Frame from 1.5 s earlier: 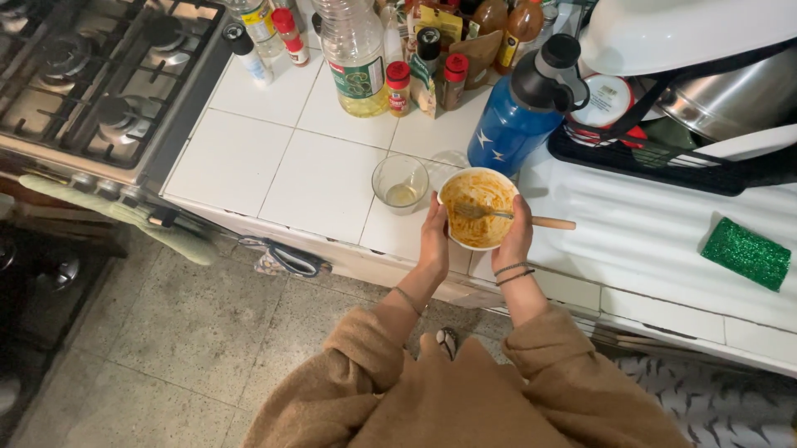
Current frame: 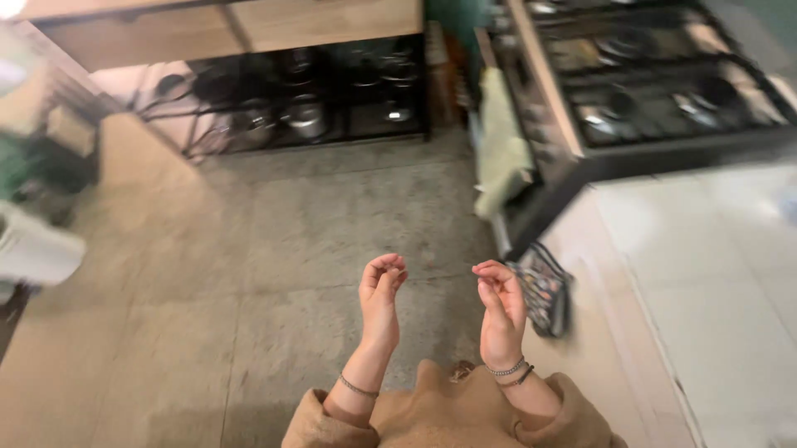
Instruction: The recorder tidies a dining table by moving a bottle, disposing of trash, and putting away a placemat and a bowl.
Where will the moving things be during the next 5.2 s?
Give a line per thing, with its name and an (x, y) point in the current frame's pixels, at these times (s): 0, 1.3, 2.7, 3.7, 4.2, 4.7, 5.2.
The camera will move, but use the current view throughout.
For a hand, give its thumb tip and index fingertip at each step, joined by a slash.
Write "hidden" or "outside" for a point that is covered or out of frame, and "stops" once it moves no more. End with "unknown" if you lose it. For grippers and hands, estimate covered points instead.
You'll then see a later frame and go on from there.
left hand: (394, 270)/(394, 260) outside outside outside outside outside outside
right hand: (483, 286)/(484, 275) outside outside outside outside outside outside

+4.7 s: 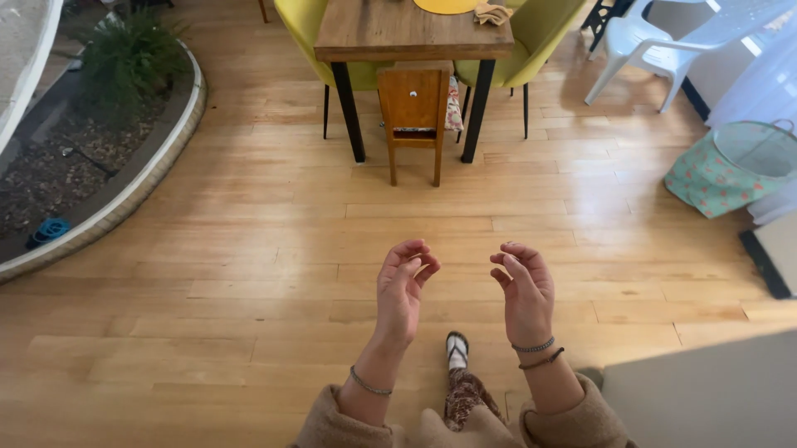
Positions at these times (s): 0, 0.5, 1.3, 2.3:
left hand: (416, 260)/(419, 244) (399, 122)/(400, 113) (299, 20)/(302, 14) outside
right hand: (511, 259)/(511, 249) (468, 109)/(467, 103) (340, 10)/outside outside

